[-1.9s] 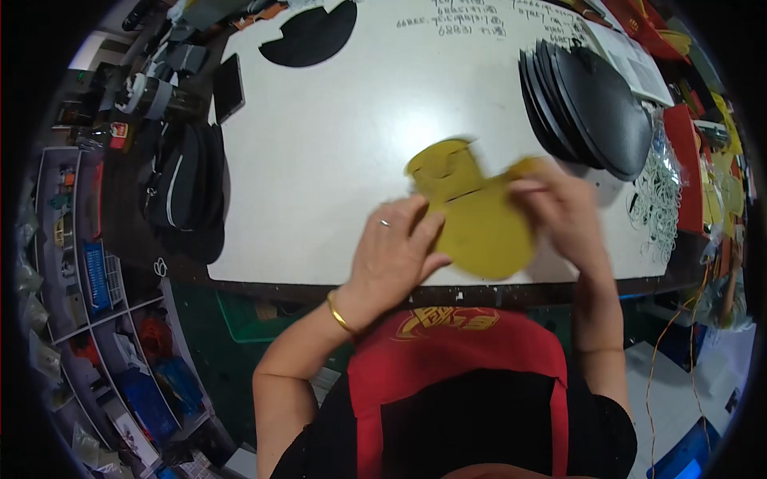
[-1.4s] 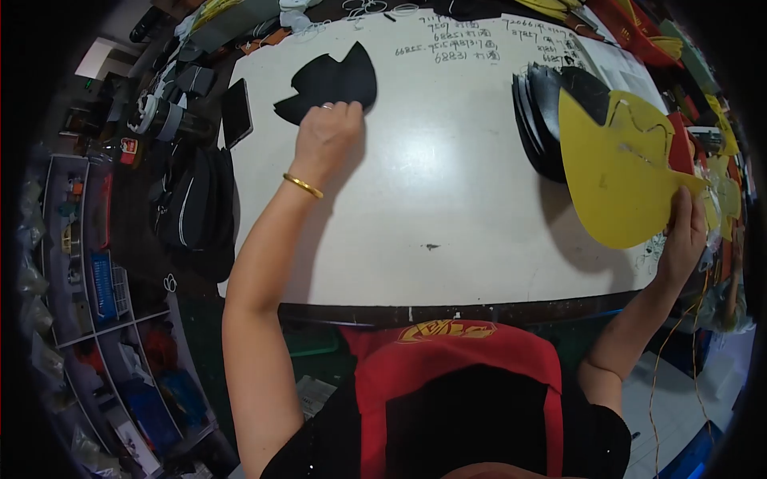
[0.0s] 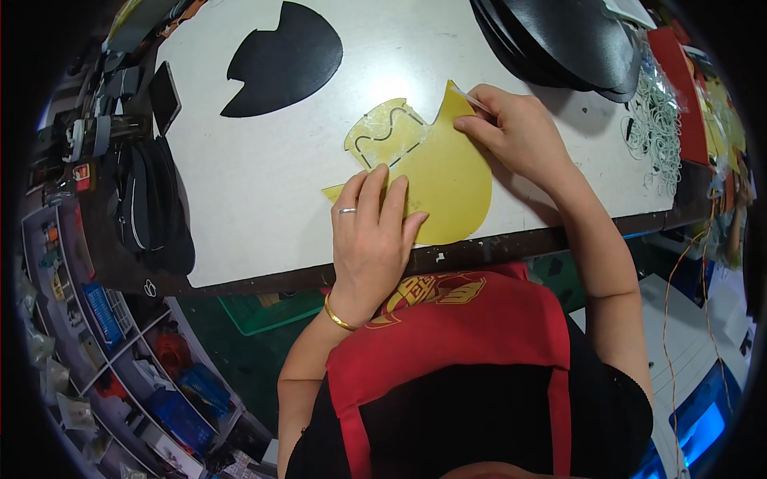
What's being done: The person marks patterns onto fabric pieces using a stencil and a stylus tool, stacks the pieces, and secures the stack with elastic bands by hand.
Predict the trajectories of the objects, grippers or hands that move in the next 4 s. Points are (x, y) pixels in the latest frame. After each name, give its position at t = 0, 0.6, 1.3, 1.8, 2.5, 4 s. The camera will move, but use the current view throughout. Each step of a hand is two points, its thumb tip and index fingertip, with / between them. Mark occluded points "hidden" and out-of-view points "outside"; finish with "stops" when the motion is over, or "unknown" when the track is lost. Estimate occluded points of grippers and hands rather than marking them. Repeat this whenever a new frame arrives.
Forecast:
yellow stencil: (425, 174) (429, 184) (429, 184) (429, 184) (429, 184) (442, 193)
thin silver stylus: (477, 104) (401, 130) (370, 115) (440, 101) hidden (493, 116)
left hand: (413, 218)/(401, 180) (415, 216)/(409, 179) (415, 217)/(409, 179) (413, 217)/(410, 178) (413, 218)/(411, 182) (421, 242)/(411, 202)
right hand: (462, 121)/(475, 113) (367, 148)/(380, 143) (351, 122)/(367, 115) (413, 114)/(438, 112) (448, 128)/(450, 114) (473, 129)/(484, 118)

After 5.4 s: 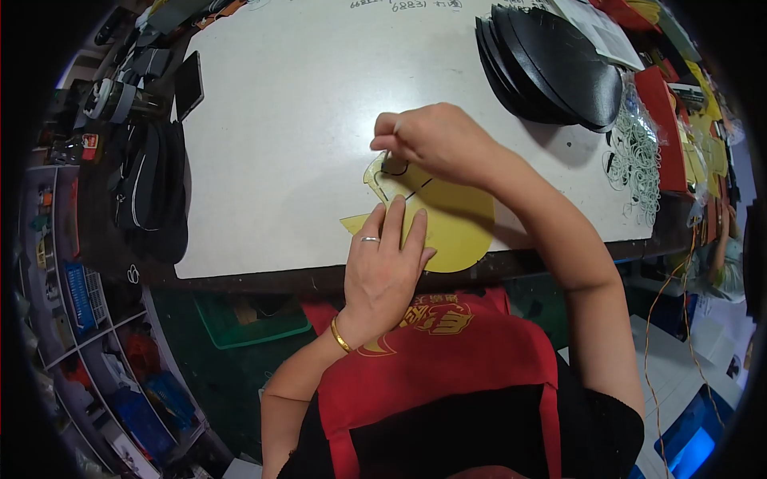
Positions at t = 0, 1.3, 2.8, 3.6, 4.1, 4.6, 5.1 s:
stack of black fabric pieces: (550, 67) (550, 67) (550, 67) (557, 67) (559, 71) (563, 73) (433, 79)
thin silver stylus: (394, 132) (435, 184) hidden hidden hidden hidden hidden
left hand: (422, 253)/(421, 214) (421, 252)/(421, 213) (569, 49)/(544, 20) (506, 18)/(495, 41) (557, 31)/(515, 43) (547, 30)/(527, 38) (341, 56)/(405, 46)
right hand: (375, 150)/(388, 146) (413, 187)/(430, 182) (624, 53)/(627, 59) (601, 63)/(591, 83) (592, 73)/(582, 87) (602, 73)/(585, 86) (605, 100)/(617, 94)

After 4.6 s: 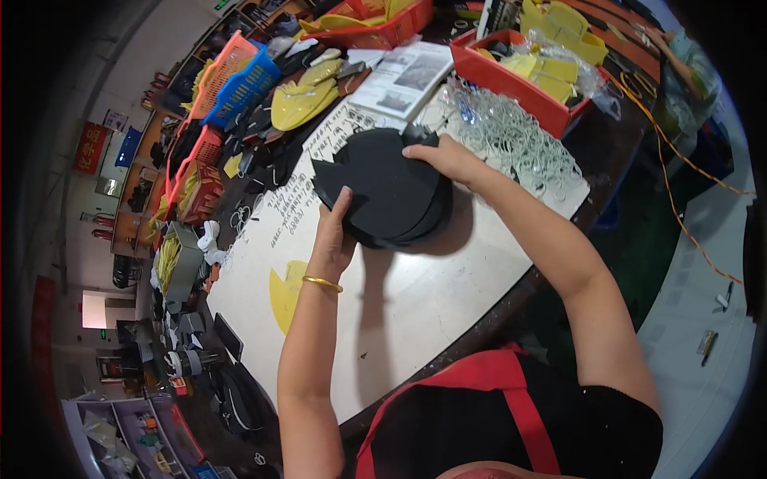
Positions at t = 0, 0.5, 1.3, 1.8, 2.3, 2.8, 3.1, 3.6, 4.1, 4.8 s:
stack of black fabric pieces: (387, 188) (326, 287) (374, 360) (375, 366) (378, 347) (389, 351) (395, 353) (368, 341) (388, 351) (397, 384)
pale elastic band: hidden hidden (412, 238) (410, 347) (451, 311) (442, 291) (443, 288) (435, 309) (436, 305) (389, 344)
left hand: (343, 186)/(354, 187) (274, 324)/(298, 285) (326, 380)/(338, 351) (337, 371)/(336, 357) (392, 392)/(297, 344) (299, 348)/(322, 321) (342, 362)/(308, 330) (348, 391)/(326, 337) (350, 368)/(365, 343) (378, 353)/(382, 341)
right hand: (405, 151)/(423, 156) (440, 151)/(444, 130) (404, 254)/(398, 223) (393, 380)/(389, 308) (434, 353)/(405, 260) (431, 343)/(395, 291) (436, 334)/(399, 295) (434, 372)/(420, 342) (405, 324)/(382, 283) (392, 379)/(367, 340)

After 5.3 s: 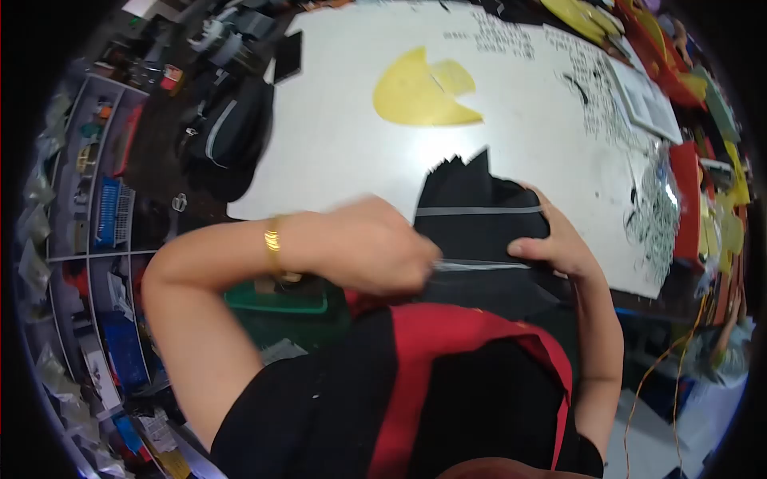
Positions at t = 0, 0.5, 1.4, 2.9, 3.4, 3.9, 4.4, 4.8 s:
stack of black fabric pieces: (485, 234) (482, 260) (492, 239) stops
pale elastic band: (473, 265) (437, 274) (482, 257) stops
pale elastic band: hidden hidden hidden (583, 113) (595, 156) (602, 216) (606, 140) (607, 212)
curved black fabric scrap: (578, 87) (578, 87) (578, 87) hidden (577, 156) (577, 209) (527, 184) (480, 165)
left hand: (410, 275)/(405, 264) (405, 215)/(393, 248) (474, 131)/(478, 123) (565, 108)/(557, 109) (481, 155)/(485, 149) (471, 116)/(465, 116) (560, 124)/(563, 116) (561, 159)/(567, 129)
right hand: (512, 252)/(503, 192) (510, 299)/(516, 221) (623, 120)/(618, 125) (626, 121)/(606, 123) (591, 149)/(577, 126) (590, 214)/(582, 192) (635, 153)/(607, 148) (602, 205)/(580, 183)

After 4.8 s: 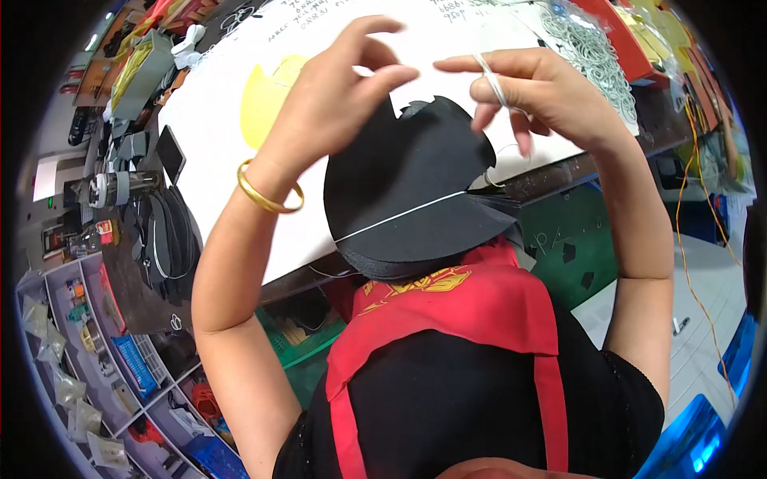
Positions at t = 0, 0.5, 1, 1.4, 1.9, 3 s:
stack of black fabric pieces: (413, 198) (416, 214) (389, 262) (379, 217) (367, 246) (149, 276)
pale elastic band: (401, 216) (417, 257) (398, 277) (409, 263) hidden (140, 298)
pale elastic band: (491, 81) (472, 161) (432, 199) (389, 214) (383, 300) (138, 299)
curved black fabric scrap: (359, 128) (294, 154) stops
left hand: (400, 68)/(390, 35) (395, 235)/(336, 149) (405, 205)/(434, 193) (374, 343)/(357, 334) (313, 292)/(333, 288) (151, 317)/(154, 294)
right hand: (470, 79)/(444, 74) (443, 201)/(446, 167) (407, 257)/(362, 201) (408, 248)/(365, 162) (416, 289)/(373, 200) (98, 276)/(119, 258)

